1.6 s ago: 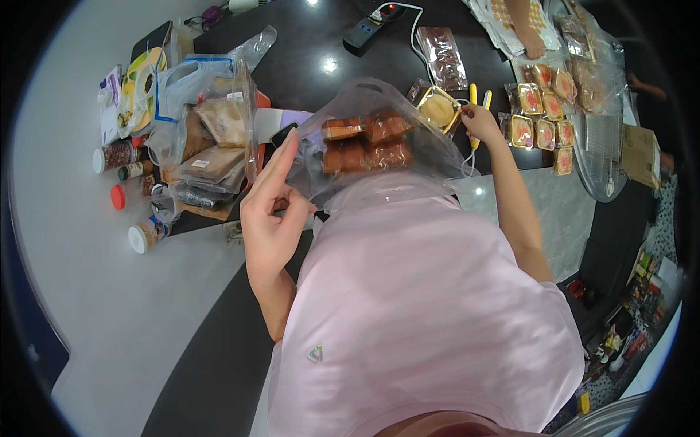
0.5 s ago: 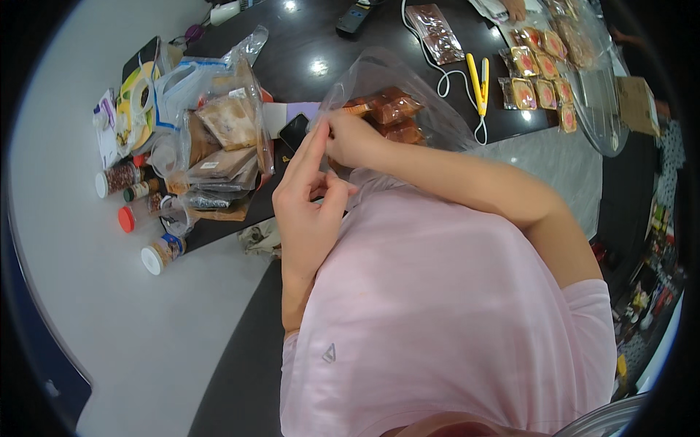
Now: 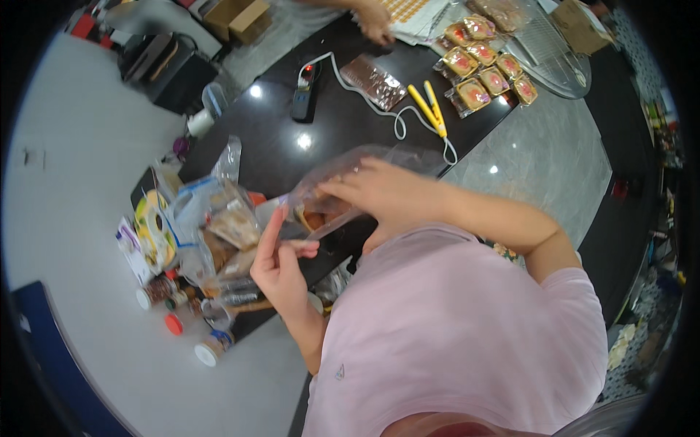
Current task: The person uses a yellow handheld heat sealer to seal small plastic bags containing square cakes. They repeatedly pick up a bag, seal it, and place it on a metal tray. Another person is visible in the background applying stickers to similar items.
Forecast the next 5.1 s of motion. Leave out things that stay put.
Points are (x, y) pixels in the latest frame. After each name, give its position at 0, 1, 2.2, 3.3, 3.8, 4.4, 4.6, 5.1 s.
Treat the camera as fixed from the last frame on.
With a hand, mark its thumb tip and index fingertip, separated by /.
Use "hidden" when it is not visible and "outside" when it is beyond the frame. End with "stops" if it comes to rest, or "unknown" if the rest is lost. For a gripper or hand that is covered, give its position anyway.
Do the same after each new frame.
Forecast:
pale wrapped mooncake in gold tray: (314, 217) hidden (564, 7) hidden hidden hidden hidden hidden
clear bag of stacked mooncakes: (334, 203) (596, 138) (571, 8) outside outside outside hidden hidden
left hand: (285, 243)/(278, 211) (590, 110)/(592, 101) unknown
right hand: (365, 235)/(336, 191) (594, 171)/(596, 161) outside outside outside outside outside outside

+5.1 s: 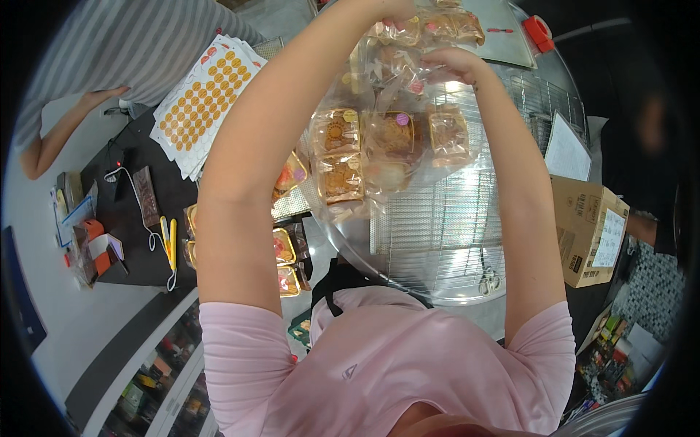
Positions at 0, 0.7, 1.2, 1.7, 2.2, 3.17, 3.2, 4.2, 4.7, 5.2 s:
large clear bag of brown mooncakes: (398, 57) (344, 22) (382, 4) (363, 8) outside outside outside hidden hidden hidden
clear bag with two brown mooncakes: (338, 155) (338, 155) (338, 155) (338, 155) (338, 155) (340, 156) (339, 157) (338, 161) (333, 115) (345, 73)
clear bag with one brown and one pale mooncake: (389, 150) (389, 150) (389, 150) (389, 150) (389, 150) (389, 150) (389, 150) (384, 156) (421, 136) (459, 156)
clear bag with a single brown mooncake: (448, 135) (448, 135) (448, 135) (448, 135) (448, 135) (452, 123) (457, 121) (493, 138) stops
left hand: (416, 17)/outside outside outside (443, 21)/outside (299, 15)/outside (331, 177)/(298, 143) (331, 176)/(298, 142) (341, 138)/(325, 102) (320, 52)/(299, 35) (343, 3)/outside
right hand: (422, 57)/(420, 63) outside outside outside outside (439, 139)/(470, 117) (443, 139)/(475, 119) (355, 154)/(368, 112) (487, 142)/(487, 106) (499, 113)/(494, 85)

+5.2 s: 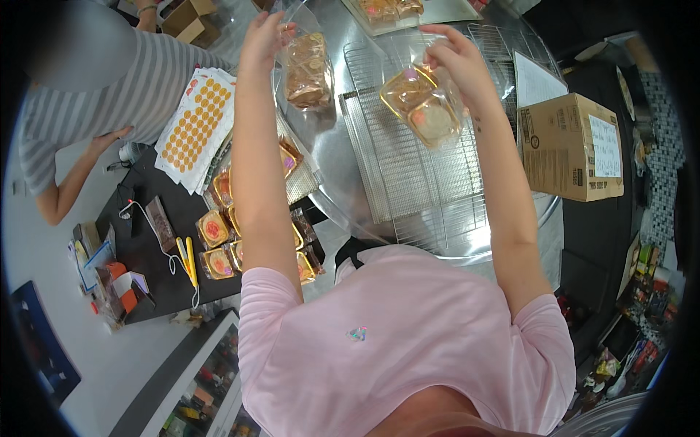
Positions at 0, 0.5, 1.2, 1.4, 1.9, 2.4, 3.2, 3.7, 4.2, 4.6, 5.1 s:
clear bag with two brown mooncakes: (306, 70) (308, 40) (298, 39) stops
clear bag with one brown and one pale mooncake: (421, 105) outside (333, 16) stops
clear bag with a single brown mooncake: (456, 87) (456, 87) (456, 87) (450, 80) (414, 154) (413, 186) (412, 187) (403, 89) (387, 74) (377, 59) (377, 59)
left hand: (283, 14)/(263, 16) outside (284, 27)/(245, 20) (374, 155)/(369, 139) (363, 147)/(383, 152) (390, 153)/(393, 151) (394, 160)/(394, 157) (361, 138)/(355, 123) (350, 179)/(348, 170) (366, 192)/(358, 173) (265, 276)/(257, 270)
right hand: (432, 50)/(421, 31) outside (457, 48)/(472, 46) (448, 99)/(470, 72) (416, 172)/(422, 129) (428, 191)/(429, 151) (437, 165)/(429, 160) (441, 70)/(429, 71) (425, 73)/(415, 73) (432, 114)/(423, 114) (372, 146)/(373, 145)

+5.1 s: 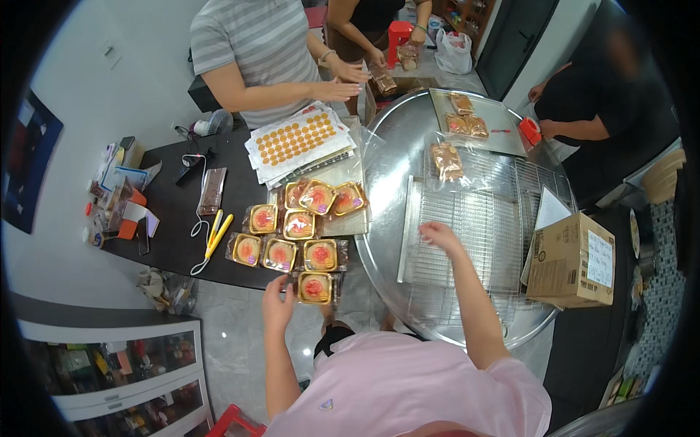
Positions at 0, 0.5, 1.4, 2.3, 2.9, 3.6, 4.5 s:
wrapped red-stamped mooncake in gold tray: (320, 255) (320, 255) (320, 255) (320, 255) (325, 259) (354, 241) (400, 167)
wrapped red-stamped mooncake in gold tray: (315, 287) (315, 287) (315, 287) (315, 287) (318, 291) (350, 273) (397, 201)
left hand: (290, 283)/(285, 276) (244, 292)/(240, 291) (256, 296)/(245, 285) (258, 292)/(254, 289) (311, 297)/(313, 301) (341, 287)/(347, 284) (277, 305)/(276, 311)
right hand: (421, 227)/(420, 228) (389, 149)/(399, 143) (391, 242)/(401, 222) (399, 240)/(405, 224) (356, 268)/(359, 273) (370, 249)/(365, 260) (416, 181)/(422, 187)

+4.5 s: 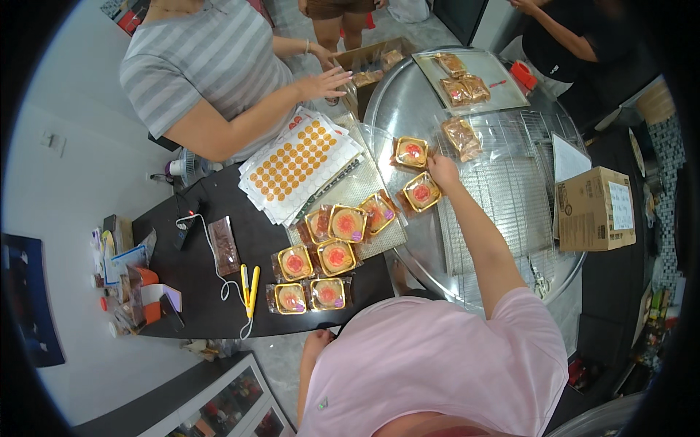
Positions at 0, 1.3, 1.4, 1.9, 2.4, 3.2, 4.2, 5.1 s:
clear bag with a single brown mooncake: (462, 138) (462, 138) (462, 138) (462, 138) (462, 138) (462, 138) (405, 99) (408, 103)
left hand: (331, 329)/(331, 333) (289, 337)/(301, 330) (291, 340)/(303, 333) (293, 342)/(301, 338) (290, 340)/(302, 334) (287, 335)/(300, 327) (283, 329)/(288, 311) (289, 335)/(299, 329)
right hand: (428, 159)/(435, 163) (415, 72)/(414, 66) (416, 72)/(415, 65) (421, 73)/(423, 66) (425, 69)/(423, 57) (441, 65)/(448, 70) (399, 110)/(420, 85) (444, 35)/(464, 27)

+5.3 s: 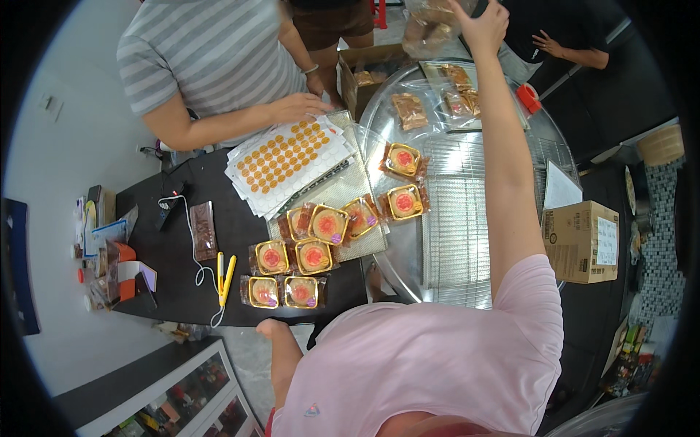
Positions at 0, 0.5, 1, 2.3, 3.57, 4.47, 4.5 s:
large clear bag of brown mooncakes: (431, 27) (459, 98) (460, 216) (485, 256) (487, 246) (495, 250) (497, 248)
left hand: (258, 328)/(269, 321) (259, 328)/(269, 321) (254, 322)/(258, 314) (481, 229)/(487, 227) (463, 231)/(453, 220) (360, 276)/(363, 273) (361, 275)/(364, 271)
right hand: (455, 2)/outside (516, 90)/(513, 88) (521, 192)/(514, 185) (515, 257)/(521, 256) (551, 260)/(546, 270) (552, 244)/(530, 255) (553, 245)/(531, 255)

